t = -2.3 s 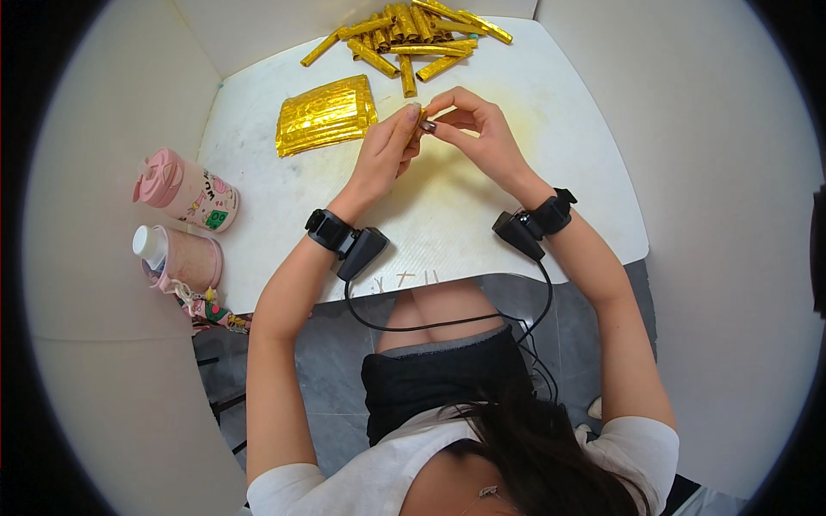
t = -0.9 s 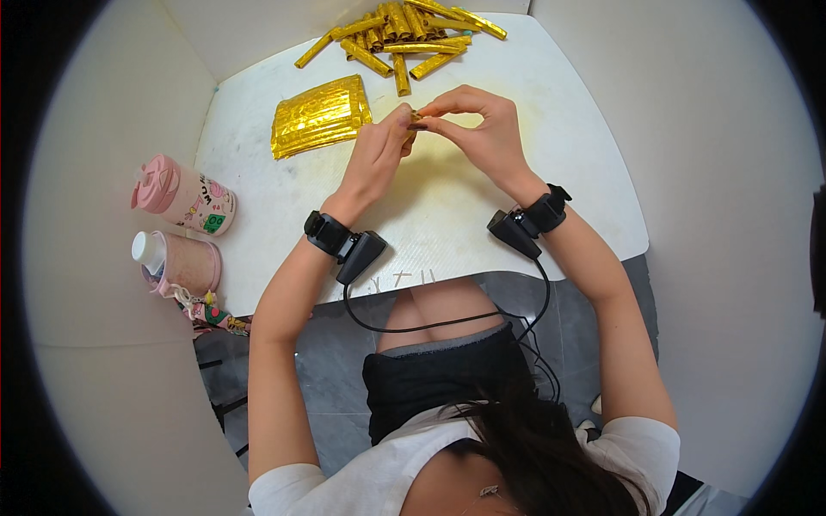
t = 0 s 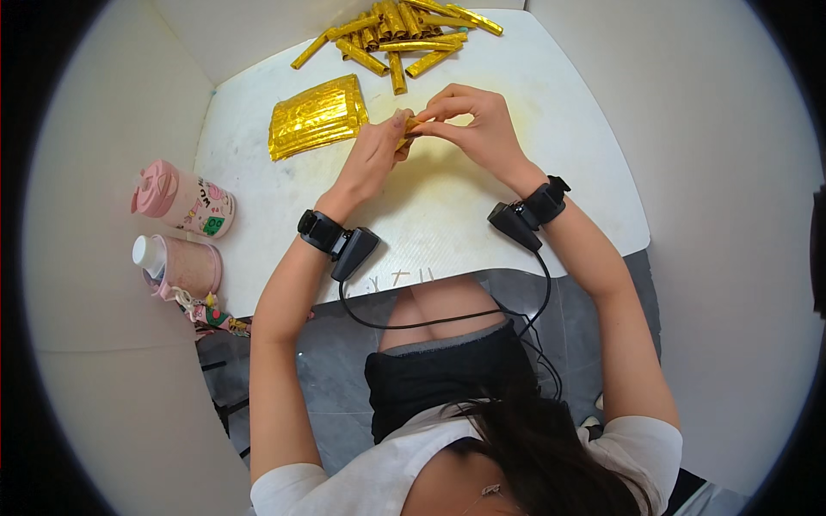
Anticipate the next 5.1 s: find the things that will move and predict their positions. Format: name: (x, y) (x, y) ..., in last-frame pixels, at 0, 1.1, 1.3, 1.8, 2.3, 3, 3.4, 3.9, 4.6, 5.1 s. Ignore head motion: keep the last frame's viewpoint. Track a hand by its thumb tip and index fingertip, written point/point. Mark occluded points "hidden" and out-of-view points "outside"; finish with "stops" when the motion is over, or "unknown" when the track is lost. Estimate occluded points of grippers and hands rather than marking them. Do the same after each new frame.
folded gold foil paper tube: (404, 139) (394, 162) (396, 162) (399, 156) (398, 166) (399, 163) (397, 157) (399, 139) stops
left hand: (401, 111)/(412, 140) (387, 101)/(413, 144) (384, 101)/(411, 145) (399, 101)/(412, 146) (413, 109)/(420, 138) (413, 112)/(418, 139) (402, 106)/(411, 138) (410, 114)/(413, 133) (418, 130)/(417, 111) (421, 126)/(416, 111)
right hand: (420, 128)/(425, 117) (424, 128)/(417, 117) (426, 123)/(418, 114) (426, 118)/(417, 103) (430, 114)/(425, 105) (432, 117)/(423, 110) (430, 112)/(423, 103) stops

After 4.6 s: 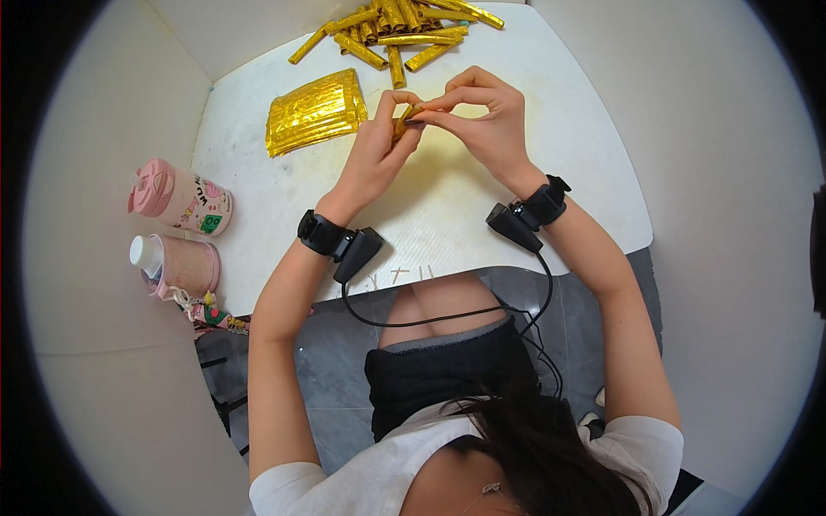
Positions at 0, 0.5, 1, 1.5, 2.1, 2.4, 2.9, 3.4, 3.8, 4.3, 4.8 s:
folded gold foil paper tube: (399, 130) (400, 129) (406, 137) (422, 89) (426, 86) (420, 86) (467, 3) (454, 8) stops
gold foil sheet with tan backing: (315, 110) (315, 110) (315, 110) (315, 110) (315, 110) (315, 110) (315, 110) (315, 110) (314, 99) (326, 82) (412, 55)
left hand: (418, 125)/(417, 106) (421, 121)/(416, 106) (434, 135)/(420, 156) (393, 104)/(396, 102) (383, 99)/(394, 105) (371, 94)/(379, 83) (373, 88)/(381, 81) (356, 87)/(377, 86) (358, 88)/(380, 94) (376, 91)/(395, 101) (330, 76)/(340, 78)
right hand: (424, 114)/(429, 102) (425, 111)/(429, 102) (433, 115)/(436, 105) (467, 77)/(466, 76) (473, 78)/(468, 78) (466, 82)/(463, 82) (500, 23)/(508, 17) (370, 103)/(347, 76) (352, 106)/(334, 92) (359, 75)/(364, 73) (456, 49)/(443, 60)

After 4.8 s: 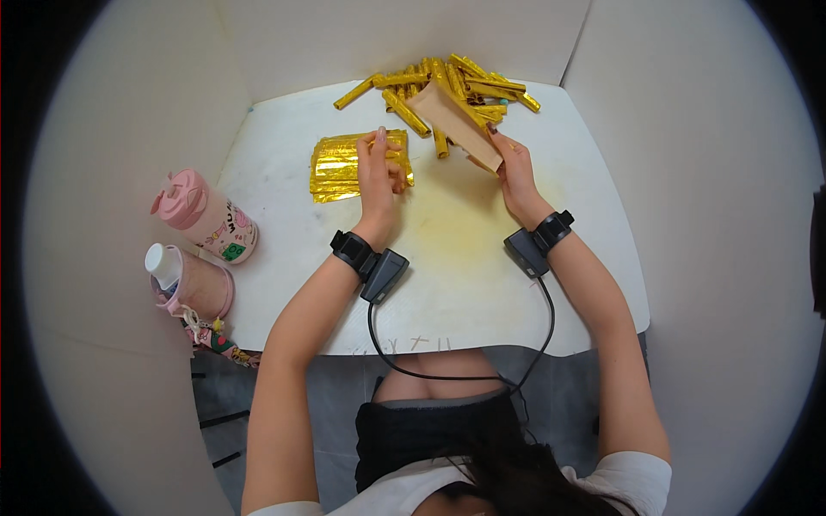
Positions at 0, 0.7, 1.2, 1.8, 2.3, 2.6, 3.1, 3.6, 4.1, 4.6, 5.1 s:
gold foil sheet with tan backing: (456, 125) (442, 163) (438, 168) (441, 178) (440, 179) (440, 185) (439, 180) (451, 200) (449, 172) stops
left hand: (380, 133)/(386, 136) (394, 136)/(403, 138) (412, 143)/(400, 138) (415, 146)/(403, 142) (412, 143)/(407, 155) (420, 154)/(412, 160) (418, 152)/(414, 149) (429, 171)/(430, 167) (417, 163)/(428, 161) (422, 160)/(422, 148) (430, 175)/(432, 167)
right hand: (498, 128)/(484, 136) (471, 156)/(464, 136) (466, 159)/(457, 144) (467, 159)/(458, 148) (467, 160)/(457, 148) (466, 160)/(457, 153) (461, 162)/(452, 156) (462, 168)/(457, 151) (473, 159)/(476, 133) (478, 195)/(464, 177) (468, 176)/(463, 170)

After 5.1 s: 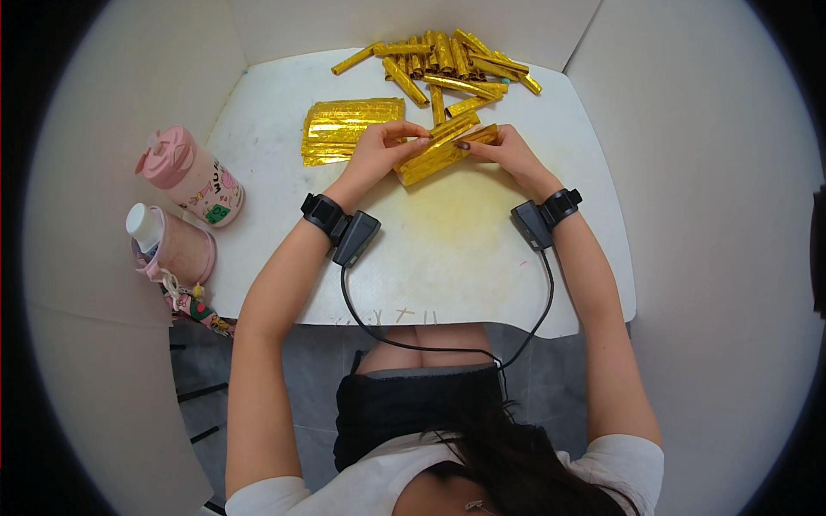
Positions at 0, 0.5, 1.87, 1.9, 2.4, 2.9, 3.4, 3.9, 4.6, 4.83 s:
gold foil sheet with tan backing: (443, 148) (445, 149) (440, 141) (440, 142) (444, 165) (443, 160) (447, 169) (440, 180) (449, 144) (445, 146)
left hand: (425, 145)/(427, 138) (427, 152)/(432, 139) (428, 145)/(425, 117) (427, 143)/(425, 117) (444, 164)/(434, 138) (426, 137)/(418, 137) (430, 151)/(425, 152) (434, 159)/(433, 157) (434, 151)/(436, 126) (437, 157)/(433, 123)
right hand: (464, 149)/(459, 143) (464, 142)/(483, 116) (481, 117)/(466, 118) (482, 116)/(467, 118) (474, 133)/(486, 136) (472, 130)/(469, 115) (470, 133)/(465, 119) (465, 143)/(456, 124) (468, 130)/(468, 115) (464, 126)/(472, 121)

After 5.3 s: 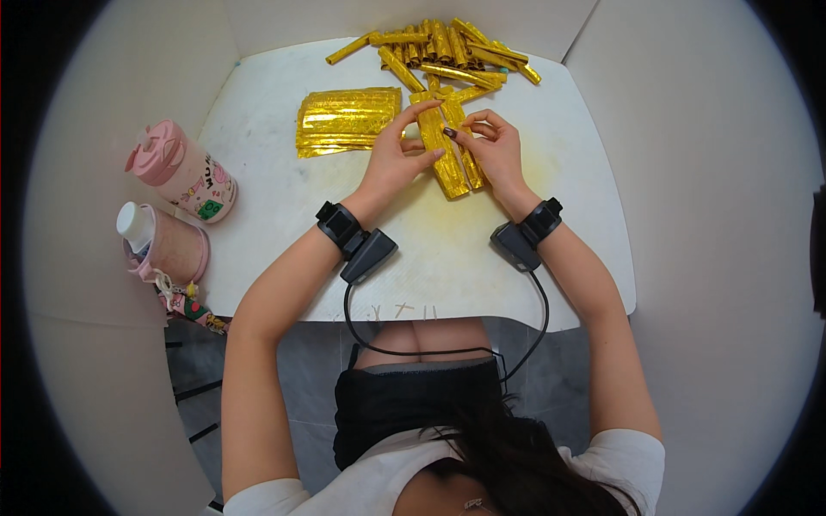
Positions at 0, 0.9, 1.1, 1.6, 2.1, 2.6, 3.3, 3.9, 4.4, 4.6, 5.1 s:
gold foil sheet with tan backing: (449, 144) (437, 172) (440, 175) (442, 177) (449, 186) (457, 211) (432, 182) (432, 180) (426, 165) (443, 139) (444, 120)
left hand: (446, 152)/(438, 103) (434, 137)/(442, 123) (429, 131)/(434, 117) (422, 130)/(431, 128) (420, 130)/(427, 136) (425, 191)/(444, 173) (390, 169)/(410, 146) (390, 165)/(408, 142) (393, 157)/(406, 134) (407, 144)/(415, 116) (417, 137)/(413, 106)
right hand: (454, 131)/(466, 130) (466, 132)/(457, 119) (465, 136)/(456, 123) (466, 133)/(455, 128) (460, 142)/(458, 133) (453, 166)/(454, 155) (480, 222)/(444, 206) (469, 222)/(448, 217) (458, 205)/(455, 203) (470, 160)/(471, 139) (481, 132)/(482, 108)

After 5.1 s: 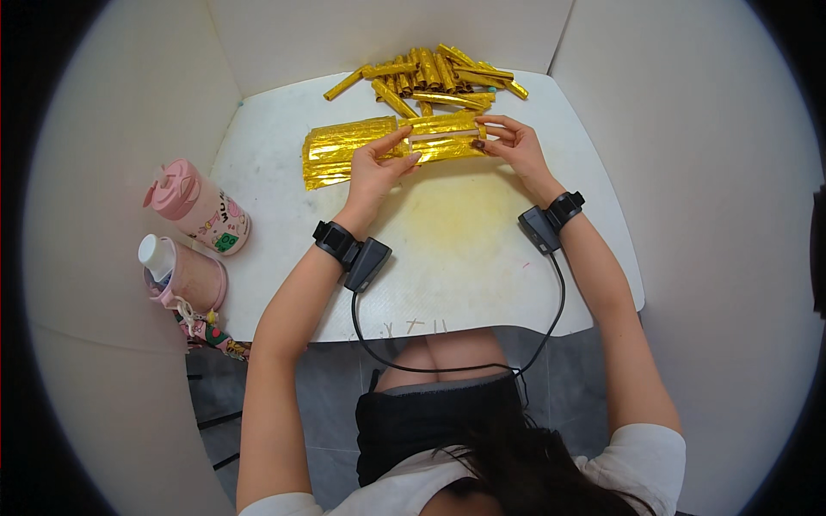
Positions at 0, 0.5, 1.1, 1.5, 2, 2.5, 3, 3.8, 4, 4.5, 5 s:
gold foil sheet with tan backing: (443, 137) (442, 140) (442, 149) (439, 152) (441, 155) (439, 162) (436, 153) (447, 158) (447, 156) (442, 153) (435, 159)
left hand: (418, 157)/(410, 128) (406, 143)/(397, 121) (404, 142)/(400, 133) (399, 142)/(402, 136) (409, 151)/(409, 140) (405, 157)/(407, 140) (401, 152)/(406, 140) (430, 163)/(434, 150) (429, 162)/(431, 149) (422, 156)/(424, 146) (425, 154)/(426, 153)
right hand: (481, 143)/(478, 120) (483, 142)/(474, 126) (482, 142)/(473, 131) (479, 148)/(468, 138) (478, 147)/(470, 135) (477, 157)/(470, 148) (474, 150)/(465, 140) (479, 146)/(470, 140) (480, 144)/(471, 139) (478, 148)/(464, 136) (467, 154)/(461, 135)

